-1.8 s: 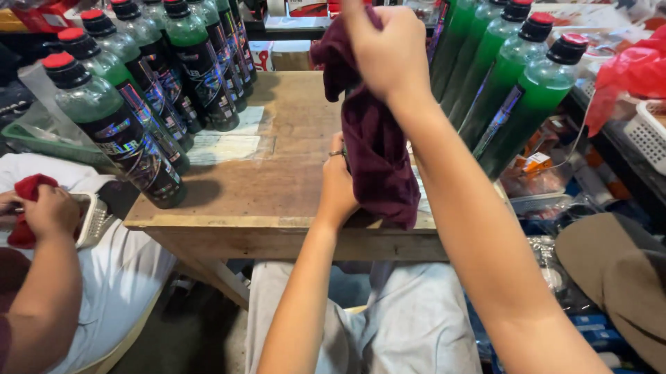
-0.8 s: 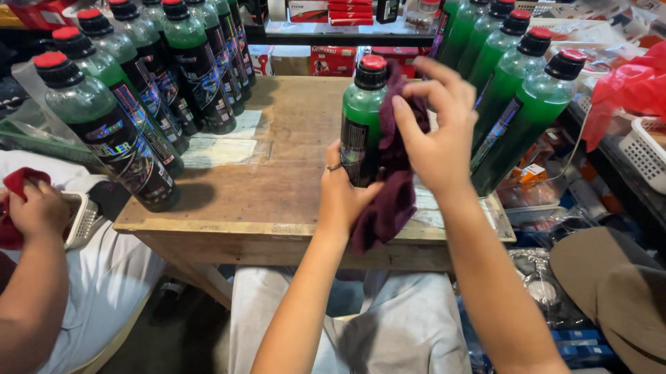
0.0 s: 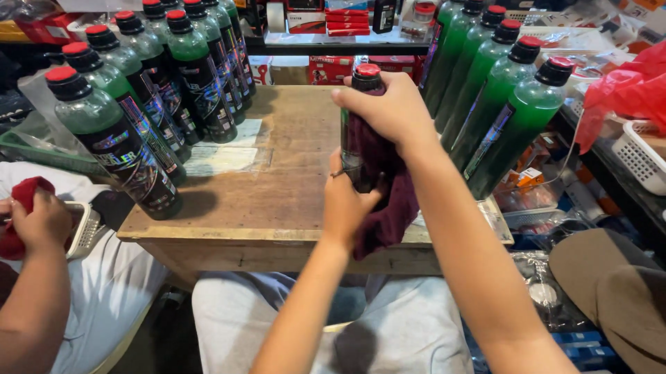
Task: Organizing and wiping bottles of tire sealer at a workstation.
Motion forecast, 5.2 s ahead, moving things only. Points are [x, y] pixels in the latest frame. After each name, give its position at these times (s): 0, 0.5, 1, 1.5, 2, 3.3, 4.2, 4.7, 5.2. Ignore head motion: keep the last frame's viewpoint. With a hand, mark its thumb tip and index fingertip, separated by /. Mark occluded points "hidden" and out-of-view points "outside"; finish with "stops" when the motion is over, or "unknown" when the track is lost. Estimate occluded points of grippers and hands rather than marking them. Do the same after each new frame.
green tire sealer bottle with red cap: [360, 133] [357, 118] [357, 154] [359, 135] [353, 153] [334, 134] [358, 126] [304, 140] [323, 158]
maroon cloth: [385, 182] [400, 172] [396, 195] [384, 209] [394, 212] [395, 209] [406, 198] [412, 218] [411, 217]
left hand: [391, 187]/[356, 148] [375, 173]/[352, 149] [371, 204]/[354, 157] [386, 205]/[351, 164] [346, 170]/[324, 128] [328, 168]/[325, 145] [362, 207]/[343, 162] [347, 181]/[319, 161] [328, 163]/[333, 171]
right hand: [332, 110]/[350, 98] [327, 99]/[406, 56] [351, 132]/[332, 64] [317, 180]/[352, 143] [334, 214]/[364, 170] [324, 179]/[363, 135] [307, 150]/[395, 80] [339, 215]/[355, 161] [339, 222]/[345, 167]

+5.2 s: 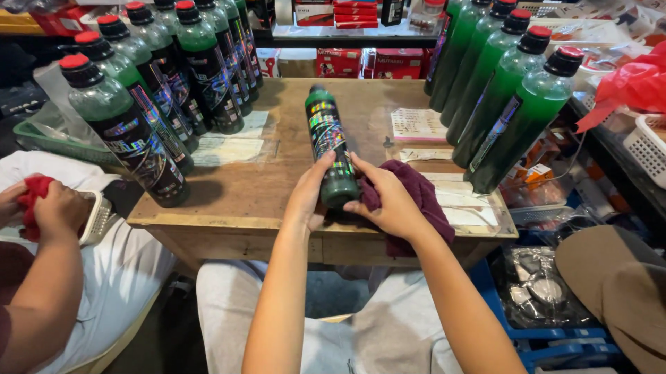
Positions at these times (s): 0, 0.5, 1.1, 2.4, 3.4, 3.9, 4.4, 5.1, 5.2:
green tire sealer bottle with red cap: [329, 145] [353, 139] [345, 151] [358, 150] [368, 146] [366, 123] [371, 121] [382, 112] [379, 113]
left hand: [333, 151]/[339, 160] [371, 206]/[356, 156] [349, 163]/[346, 160] [360, 187]/[336, 145] [358, 191]/[350, 151] [359, 195]/[338, 137] [361, 195]/[345, 135] [362, 195]/[347, 137] [359, 197]/[346, 140]
right hand: [344, 209]/[351, 154] [356, 216]/[387, 144] [337, 226]/[366, 144] [365, 179]/[366, 140] [360, 184]/[383, 131] [367, 191]/[400, 133] [371, 199]/[369, 141] [371, 199]/[400, 132] [376, 204]/[401, 133]

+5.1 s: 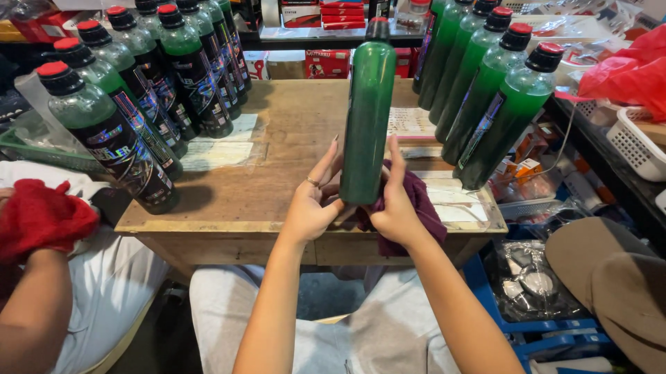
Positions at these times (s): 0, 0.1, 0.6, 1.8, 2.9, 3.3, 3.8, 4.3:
green tire sealer bottle with red cap: [368, 116] [365, 117] [351, 145] [355, 147] [373, 129] [350, 147] [357, 133] [352, 151]
left hand: [351, 199]/[334, 142] [349, 201]/[334, 145] [345, 204]/[336, 155] [349, 192]/[333, 153] [350, 209]/[347, 157] [351, 213]/[349, 174] [352, 210]/[345, 167] [355, 211]/[349, 173]
right hand: [361, 203]/[386, 136] [366, 207]/[387, 136] [348, 204]/[354, 144] [349, 193]/[355, 149] [353, 216]/[375, 151] [347, 205]/[350, 154] [346, 211]/[355, 150] [346, 198]/[351, 151]

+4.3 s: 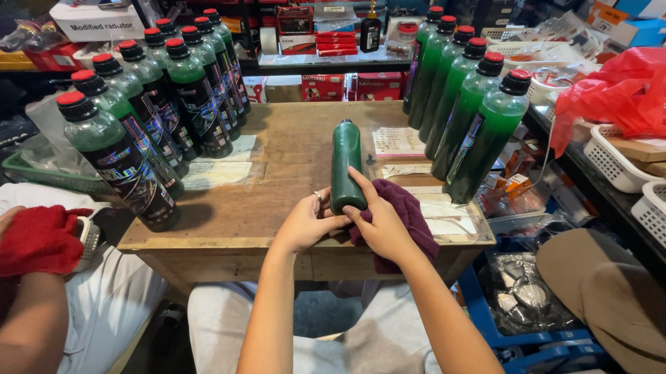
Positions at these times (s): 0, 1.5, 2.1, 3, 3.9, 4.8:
green tire sealer bottle with red cap: [347, 166] [319, 155] [286, 184] [309, 181] [355, 210] [325, 188]
left hand: [351, 224]/[344, 188] [327, 188]/[334, 188] [274, 167]/[305, 178] [291, 168]/[324, 178] [346, 225]/[354, 223] [319, 173]/[336, 195]
right hand: [341, 210]/[345, 166] [356, 226]/[328, 199] [355, 216]/[346, 175] [339, 234]/[338, 214] [404, 183]/[385, 171] [392, 183]/[390, 167]

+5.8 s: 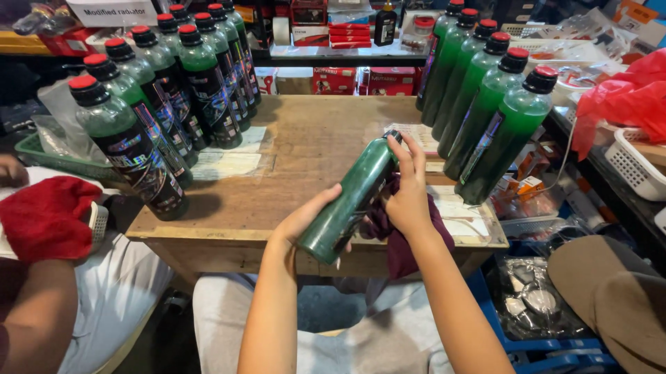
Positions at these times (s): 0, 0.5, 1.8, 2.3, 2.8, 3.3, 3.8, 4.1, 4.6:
green tire sealer bottle with red cap: [352, 197] [361, 213] [360, 225] [351, 186] [341, 173] [288, 165] [323, 197] [311, 160] [356, 132]
left hand: [340, 173]/[361, 206] [346, 212]/[351, 213] [347, 266]/[364, 243] [355, 218]/[362, 210] [350, 209]/[346, 195] [348, 197]/[318, 168] [343, 191]/[332, 165] [347, 177]/[330, 158] [367, 190]/[347, 152]
right hand: [375, 184]/[388, 134] [393, 177]/[427, 134] [441, 173]/[429, 160] [403, 169]/[413, 145] [395, 174]/[392, 156] [395, 174]/[385, 161] [352, 279]/[344, 195] [306, 192]/[303, 141] [355, 82]/[353, 76]

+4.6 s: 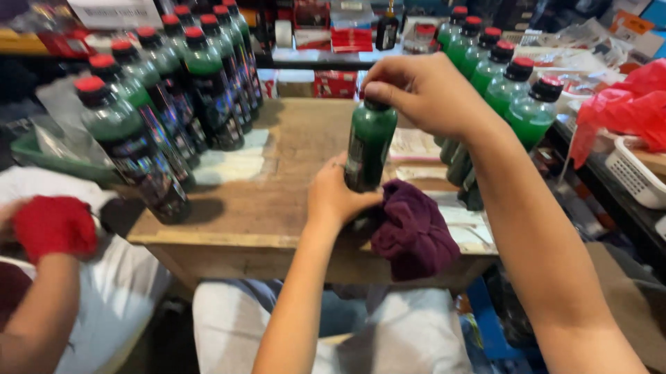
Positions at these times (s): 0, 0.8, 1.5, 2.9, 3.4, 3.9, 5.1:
green tire sealer bottle with red cap: [369, 142] [363, 148] [365, 149] [367, 163] [353, 170] [348, 172] [359, 166]
left hand: [378, 200]/[358, 162] [376, 196]/[356, 162] [377, 197]/[351, 167] [349, 191]/[331, 150] [374, 176]/[356, 166] [356, 169]/[354, 169] [359, 184]/[356, 179]
right hand: [374, 94]/[370, 88] [449, 2]/outside [373, 96]/[356, 86] [408, 126]/[396, 142] [392, 127]/[375, 135] [350, 227]/[371, 160] [347, 224]/[360, 161]

